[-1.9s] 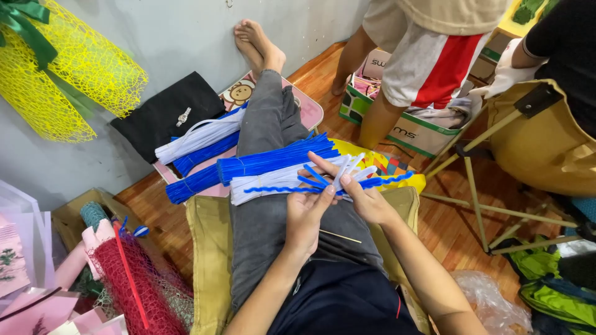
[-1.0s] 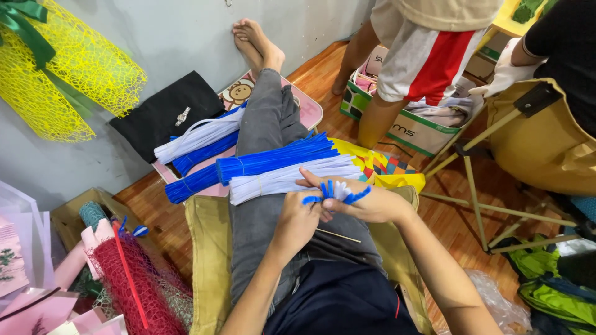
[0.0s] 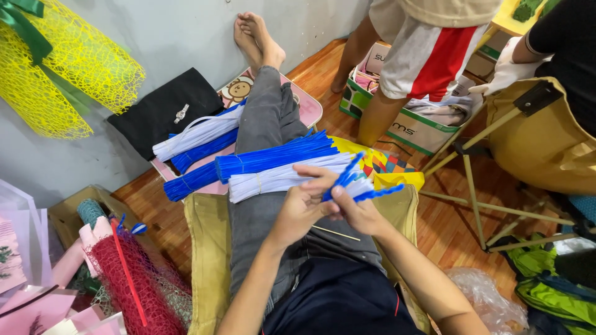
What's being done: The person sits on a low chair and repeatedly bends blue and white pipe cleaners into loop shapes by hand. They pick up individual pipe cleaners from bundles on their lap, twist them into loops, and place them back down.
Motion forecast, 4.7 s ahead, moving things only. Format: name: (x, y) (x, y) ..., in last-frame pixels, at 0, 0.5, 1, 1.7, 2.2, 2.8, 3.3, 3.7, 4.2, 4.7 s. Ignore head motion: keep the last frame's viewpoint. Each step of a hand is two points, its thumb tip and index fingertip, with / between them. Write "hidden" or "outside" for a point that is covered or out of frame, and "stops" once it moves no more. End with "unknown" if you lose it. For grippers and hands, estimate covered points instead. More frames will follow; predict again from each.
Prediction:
left hand: (344, 204)/(343, 207) (338, 196)/(333, 216) (336, 192)/(344, 192) (337, 194)/(339, 195) (333, 190)/(341, 198) (342, 195)/(343, 195) (347, 200)/(338, 183) (346, 200)/(333, 204) (336, 188)/(338, 187) (319, 180)/(324, 180)
right hand: (327, 190)/(304, 201) (337, 195)/(311, 201) (339, 183)/(314, 189) (351, 178)/(311, 177) (339, 193)/(303, 168) (359, 172)/(316, 159) (366, 157)/(319, 150) (360, 169)/(312, 158) (352, 182)/(323, 141) (345, 186)/(320, 149)

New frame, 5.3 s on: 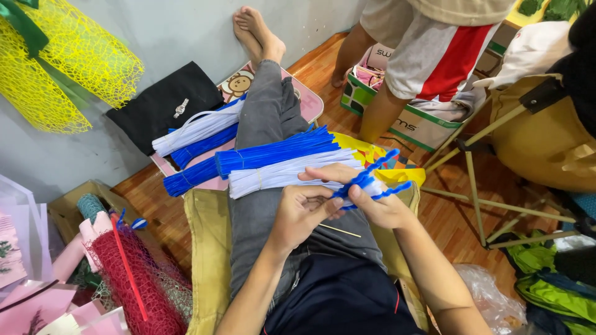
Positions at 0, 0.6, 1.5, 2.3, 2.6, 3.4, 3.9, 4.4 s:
blue and white pipe cleaner petal: (362, 188) (361, 183) (328, 169) (335, 173) (337, 175) (350, 181) (347, 190) (318, 180)
left hand: (345, 200)/(344, 206) (343, 193)/(335, 196) (312, 171)/(311, 167) (320, 179)/(318, 179) (322, 175)/(321, 176) (339, 193)/(334, 174) (312, 187)/(323, 199) (309, 170)/(315, 170)
right hand: (354, 189)/(308, 169) (359, 167)/(314, 177) (320, 177)/(320, 172) (341, 175)/(311, 150) (340, 178)/(311, 147) (367, 160)/(330, 170) (359, 172)/(318, 177) (356, 177)/(332, 165)

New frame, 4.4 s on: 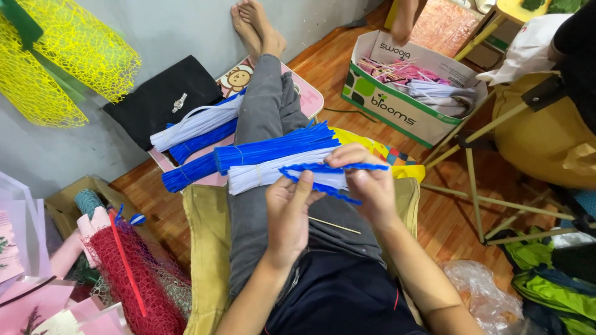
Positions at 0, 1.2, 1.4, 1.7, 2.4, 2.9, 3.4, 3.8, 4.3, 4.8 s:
blue and white pipe cleaner petal: (319, 177) (315, 179) (315, 180) (317, 180) (316, 176) (316, 177) (315, 178) (313, 176) (295, 174) (296, 174)
left hand: (311, 167)/(316, 167) (318, 172)/(319, 164) (318, 171)/(319, 163) (321, 173)/(320, 165) (320, 171)/(316, 175) (317, 168)/(314, 172) (316, 173)/(310, 170) (323, 170)/(316, 168) (295, 164)/(294, 159) (292, 165)/(289, 163)
right hand: (358, 175)/(334, 162) (327, 181)/(328, 176) (331, 179)/(331, 173) (330, 179)/(332, 175) (328, 183)/(331, 174) (326, 187)/(329, 172) (326, 185)/(327, 173) (324, 186)/(327, 173) (335, 182)/(335, 178) (342, 181)/(343, 181)

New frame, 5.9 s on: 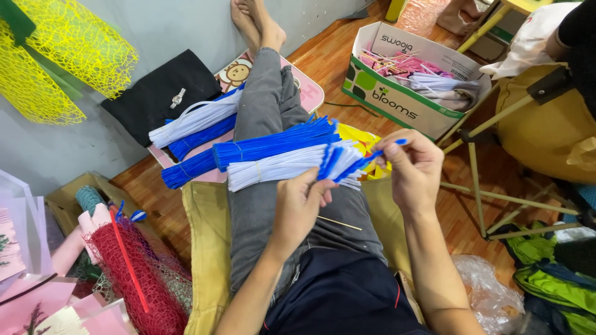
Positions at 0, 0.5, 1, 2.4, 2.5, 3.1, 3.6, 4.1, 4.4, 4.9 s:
blue and white pipe cleaner petal: (340, 163) (341, 166) (319, 173) (351, 185) (351, 187) (360, 174) (358, 177) (356, 181) (346, 182) (320, 186)
left hand: (332, 177)/(331, 190) (342, 181)/(343, 196) (325, 170)/(330, 168) (355, 212)/(345, 217) (357, 216)/(344, 216) (341, 184)/(345, 191) (334, 175)/(345, 172) (337, 179)/(342, 181) (339, 180)/(339, 178) (316, 175)/(316, 185)
right hand: (389, 141)/(387, 145) (391, 131)/(378, 125) (368, 148)/(367, 147) (334, 183)/(308, 181) (338, 178)/(313, 180) (348, 164)/(331, 175) (357, 165)/(327, 172) (348, 176)/(317, 145) (356, 166)/(313, 163) (335, 182)/(314, 169)

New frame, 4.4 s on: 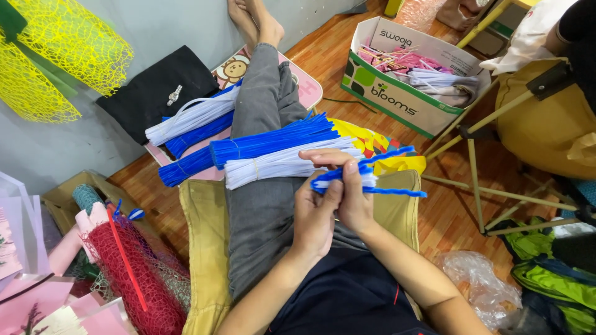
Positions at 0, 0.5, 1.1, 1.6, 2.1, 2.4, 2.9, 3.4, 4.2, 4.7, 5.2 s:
blue and white pipe cleaner petal: (345, 180) (318, 184) (313, 185) (312, 185) (311, 182) (317, 176) (321, 195) (320, 196) (318, 176) stops
left hand: (337, 178)/(338, 175) (314, 172)/(314, 183) (318, 174)/(315, 185) (318, 175)/(314, 189) (312, 175)/(307, 186) (306, 172)/(316, 173) (289, 200)/(322, 183) (284, 193)/(302, 202) (313, 170)/(315, 152) (315, 169)/(316, 158) (321, 171)/(318, 161)
right hand: (354, 163)/(311, 161) (333, 180)/(311, 167) (335, 181)/(331, 177) (333, 184)/(331, 178) (323, 190)/(329, 176) (330, 185)/(336, 173) (334, 200)/(339, 187) (332, 201)/(338, 191) (334, 183)/(340, 171) (341, 172)/(338, 162) (336, 178)/(336, 171)

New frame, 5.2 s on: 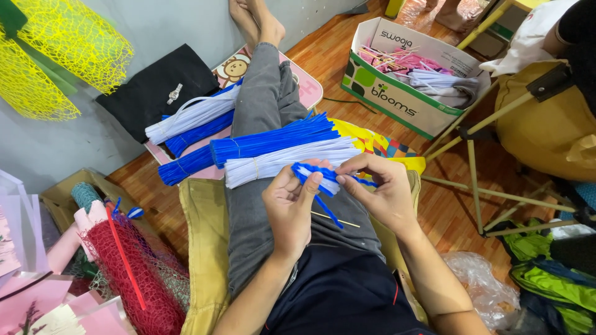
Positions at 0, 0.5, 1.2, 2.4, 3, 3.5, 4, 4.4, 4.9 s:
left hand: (322, 171)/(319, 161) (308, 167)/(309, 159) (304, 167)/(307, 160) (305, 164)/(308, 158) (331, 170)/(329, 176) (333, 173)/(332, 176) (334, 174)/(332, 169) (327, 173)/(324, 167) (322, 169)/(322, 166)
right hand: (337, 178)/(337, 172) (328, 186)/(329, 177) (325, 182)/(327, 174) (323, 188)/(328, 171) (342, 169)/(340, 163) (341, 171)/(341, 167) (340, 177)/(339, 174) (340, 175)/(335, 171) (334, 184)/(336, 171)

